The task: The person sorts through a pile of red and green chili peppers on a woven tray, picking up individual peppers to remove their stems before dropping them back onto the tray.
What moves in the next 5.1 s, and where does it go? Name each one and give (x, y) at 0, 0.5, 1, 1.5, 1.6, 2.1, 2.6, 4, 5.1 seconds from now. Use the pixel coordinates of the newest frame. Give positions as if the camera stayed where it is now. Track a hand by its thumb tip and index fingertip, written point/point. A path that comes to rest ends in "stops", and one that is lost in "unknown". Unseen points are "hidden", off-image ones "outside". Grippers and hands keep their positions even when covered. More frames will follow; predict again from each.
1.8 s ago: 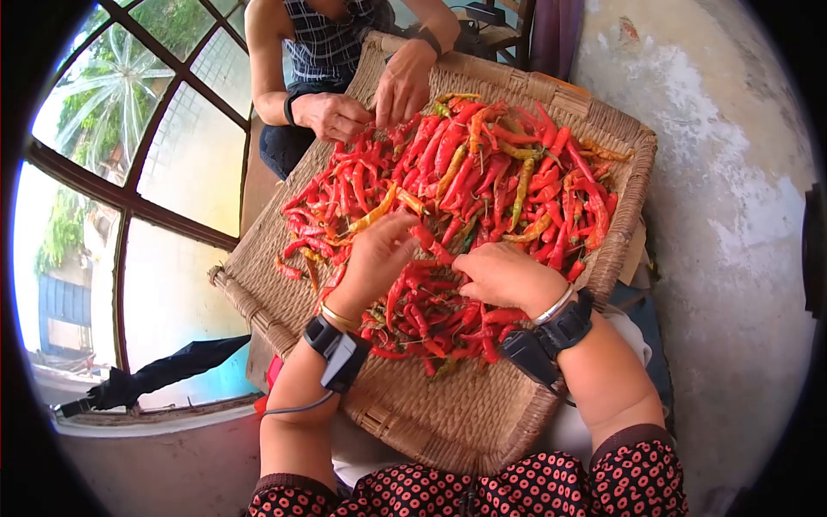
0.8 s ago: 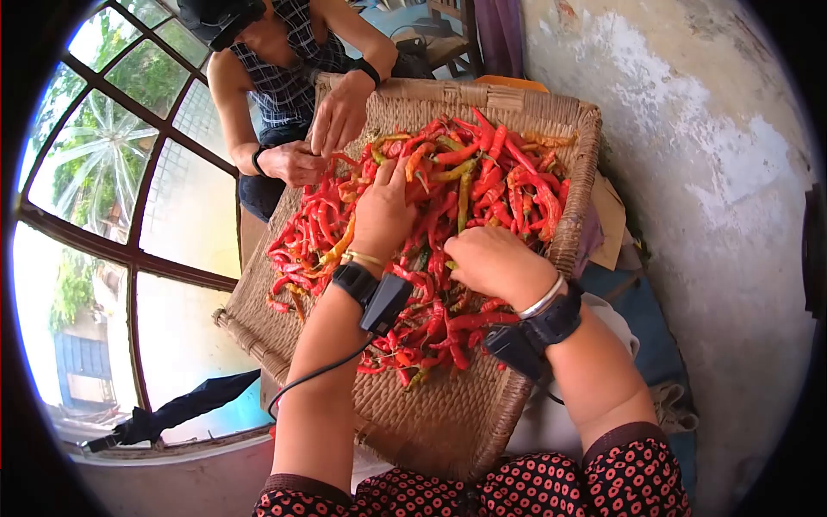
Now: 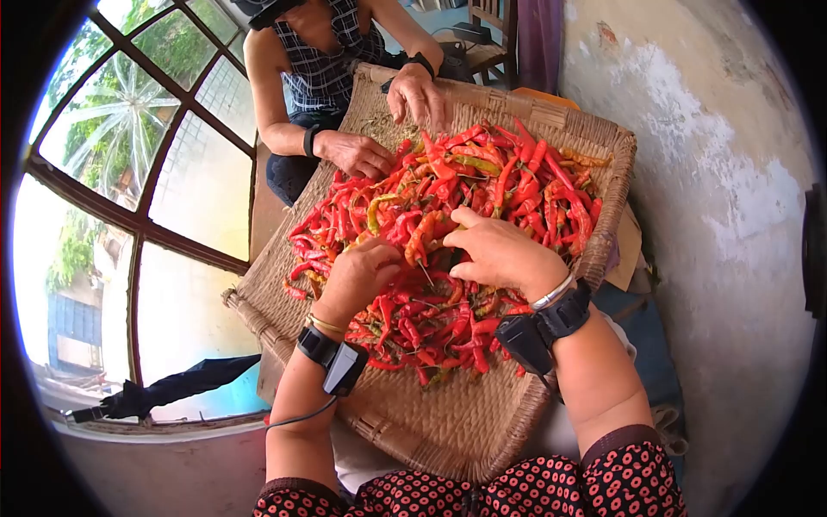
yellow-green chili pepper: hidden hidden (449, 235) (482, 238) (482, 238) hidden hidden hidden hidden
left hand: (396, 271)/(395, 258) (406, 319)/(405, 312) (391, 297)/(389, 283) (404, 280)/(397, 240) (407, 284)/(404, 247) (392, 259)/(389, 240) (354, 249)/(362, 232) (306, 223)/(303, 216) (419, 280)/(416, 279)
right hand: (463, 272)/(463, 249) (458, 265)/(466, 253) (454, 235)/(456, 220) (441, 286)/(426, 257) (439, 288)/(427, 262) (422, 289)/(416, 271) (442, 272)/(441, 266) (445, 269)/(442, 253) (431, 269)/(440, 269)

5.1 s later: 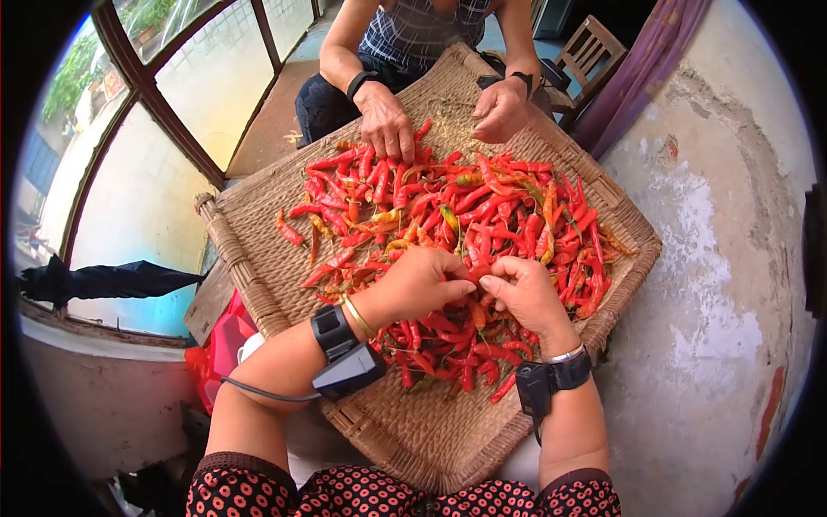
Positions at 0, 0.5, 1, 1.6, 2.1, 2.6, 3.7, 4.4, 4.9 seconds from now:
red chili pepper: (476, 273) (427, 209) hidden hidden hidden hidden hidden hidden hidden
left hand: (469, 287)/(461, 284) (424, 221)/(423, 231) (469, 307)/(481, 279) (400, 189)/(405, 187) (445, 310)/(457, 284) (453, 309)/(465, 283) (454, 297)/(465, 272) (471, 312)/(479, 272) (468, 280)/(461, 289)
right hand: (481, 281)/(486, 284) (479, 294)/(485, 299) (475, 302)/(477, 307) (471, 315)/(461, 281) (473, 322)/(469, 298) (476, 311)/(479, 302) (487, 317)/(489, 302) (481, 303)/(479, 294) (510, 269)/(503, 267)

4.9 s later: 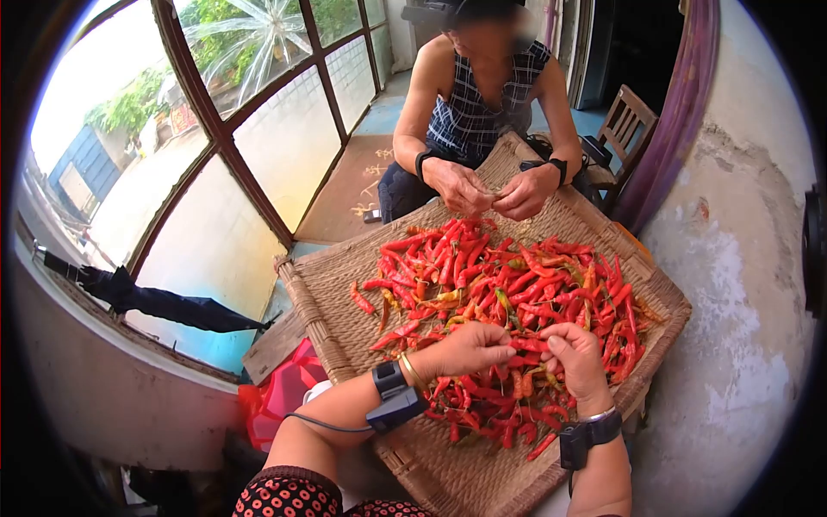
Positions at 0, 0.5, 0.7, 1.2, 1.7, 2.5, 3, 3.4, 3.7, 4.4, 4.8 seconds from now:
red chili pepper: hidden hidden hidden hidden hidden hidden (541, 392) (502, 263) hidden hidden hidden
orange-red chili pepper: hidden hidden hidden hidden hidden hidden hidden hidden hidden (506, 334) (506, 272)
left hand: (513, 348)/(508, 356) (500, 324)/(496, 301) (502, 376)/(513, 354) (507, 384)/(521, 362) (515, 353)/(508, 365) (486, 375)/(498, 353) (512, 369)/(514, 357) (489, 307)/(485, 283) (484, 359)/(489, 328) (495, 332)/(497, 330) (486, 288)/(489, 267)
right hand: (548, 340)/(543, 338) (513, 392)/(508, 358) (515, 400)/(512, 380) (519, 381)/(520, 382) (551, 341)/(541, 354) (515, 399)/(515, 386) (520, 371)/(520, 373) (534, 353)/(542, 324) (519, 382)/(519, 347) (531, 350)/(535, 350) (523, 379)/(529, 369)

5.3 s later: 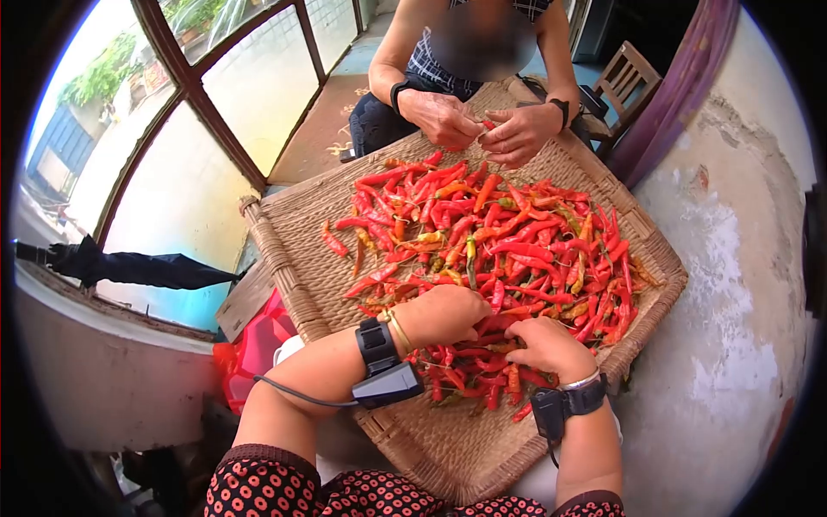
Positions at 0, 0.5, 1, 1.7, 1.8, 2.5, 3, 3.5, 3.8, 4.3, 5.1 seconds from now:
yellow-green chili pepper: hidden (511, 320) (550, 272) (495, 245) hidden hidden hidden hidden hidden hidden hidden
red chili pepper: hidden (495, 303) (499, 251) hidden hidden hidden hidden hidden hidden hidden hidden
left hand: (472, 338)/(484, 316) (473, 326)/(472, 316) (487, 258)/(487, 262) (473, 260)/(481, 255) (469, 234)/(467, 205) (493, 321)/(508, 298) (505, 334)/(502, 336) (486, 294)/(490, 278) (479, 327)/(489, 305) (510, 337)/(506, 324) (471, 321)/(473, 295)
right hand: (511, 359)/(512, 338) (519, 331)/(515, 321) (543, 287)/(534, 290) (537, 291)/(536, 291) (533, 295)/(541, 279) (517, 323)/(515, 311) (561, 295)/(548, 280) (519, 345)/(521, 323) (521, 333)/(524, 320) (530, 315)/(519, 302) (502, 364)/(497, 333)

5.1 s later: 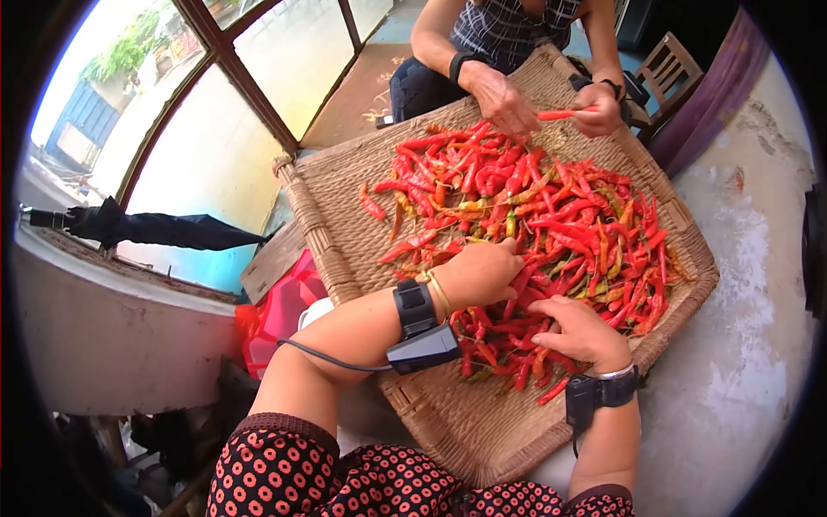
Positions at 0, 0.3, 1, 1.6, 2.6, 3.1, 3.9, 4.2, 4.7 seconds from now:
red chili pepper: hidden hidden hidden hidden (611, 275) (587, 264) hidden hidden hidden
left hand: (509, 295)/(512, 268) (507, 303)/(505, 283) (523, 311)/(531, 289) (526, 302)/(538, 292) (547, 303)/(535, 309) (527, 225)/(523, 195) (517, 225)/(514, 213) (518, 268)/(513, 250) (538, 303)/(532, 306)
right hand: (537, 343)/(534, 310) (530, 345)/(526, 308) (526, 356)/(517, 332) (530, 350)/(526, 328) (623, 257)/(599, 269) (603, 260)/(583, 267) (595, 265)/(582, 260) (585, 269)/(573, 265) (552, 293)/(543, 279)

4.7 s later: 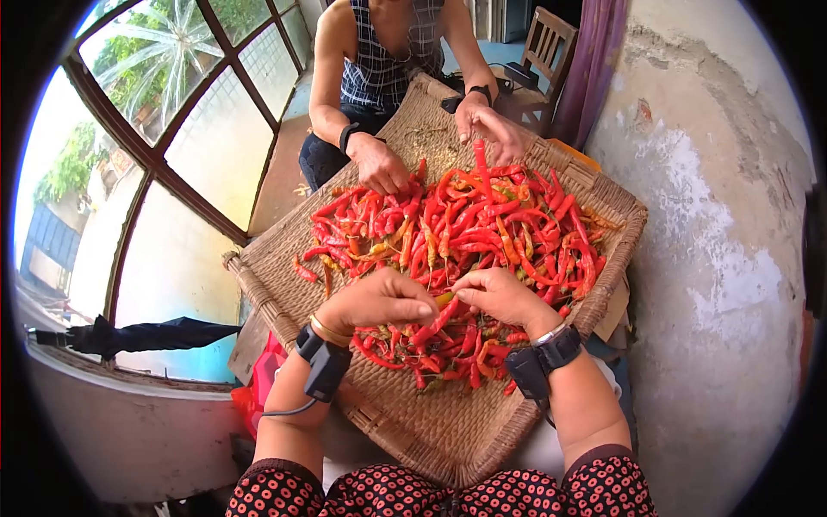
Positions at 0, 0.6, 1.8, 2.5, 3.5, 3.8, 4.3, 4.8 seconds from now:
left hand: (429, 306)/(431, 311) (421, 303)/(420, 286) (450, 263)/(437, 247) (441, 303)/(445, 301) (462, 348)/(459, 346) (455, 305)/(456, 309) (476, 351)/(475, 335) (475, 360)/(478, 353)
right hand: (457, 294)/(451, 285) (471, 271)/(465, 267) (504, 252)/(492, 254) (491, 274)/(486, 268) (496, 331)/(497, 320) (499, 323)/(498, 312) (493, 338)/(490, 323) (491, 338)/(489, 321)

